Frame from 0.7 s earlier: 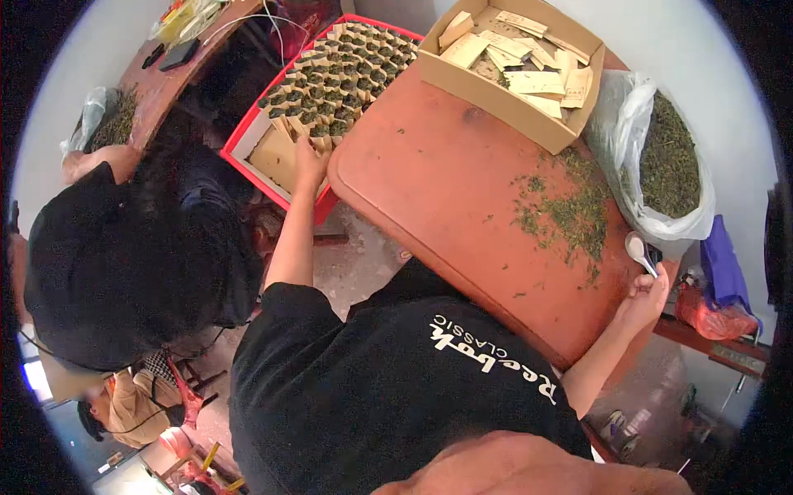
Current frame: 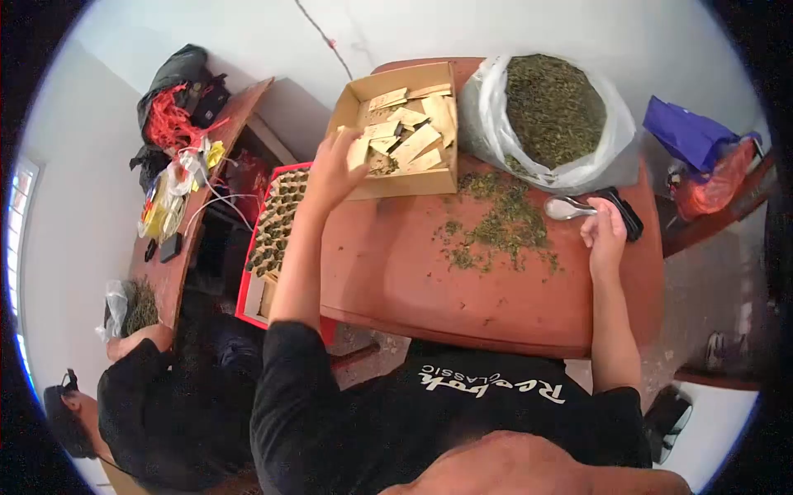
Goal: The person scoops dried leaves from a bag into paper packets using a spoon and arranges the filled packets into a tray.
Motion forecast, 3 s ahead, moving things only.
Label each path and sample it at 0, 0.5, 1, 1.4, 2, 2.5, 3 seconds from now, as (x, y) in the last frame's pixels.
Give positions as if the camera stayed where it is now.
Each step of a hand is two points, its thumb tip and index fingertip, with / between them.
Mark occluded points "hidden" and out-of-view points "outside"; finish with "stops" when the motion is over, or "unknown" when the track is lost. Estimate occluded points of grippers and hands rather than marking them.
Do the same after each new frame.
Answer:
tan paper packet with red print: (356, 152) (391, 134) (433, 124) (486, 217) (494, 243) stops
tan paper packet with red print: hidden hidden (428, 118) (474, 183) stops
flat tan paper packet: (388, 99) (388, 99) (388, 99) (388, 99) (388, 99) (430, 81) (409, 86)
left hand: (360, 163)/(357, 131) (389, 149)/(390, 124) (435, 142)/(436, 112) (483, 201)/(500, 153) (389, 115)/(387, 94) (425, 90)/(422, 76) (402, 101)/(403, 95)

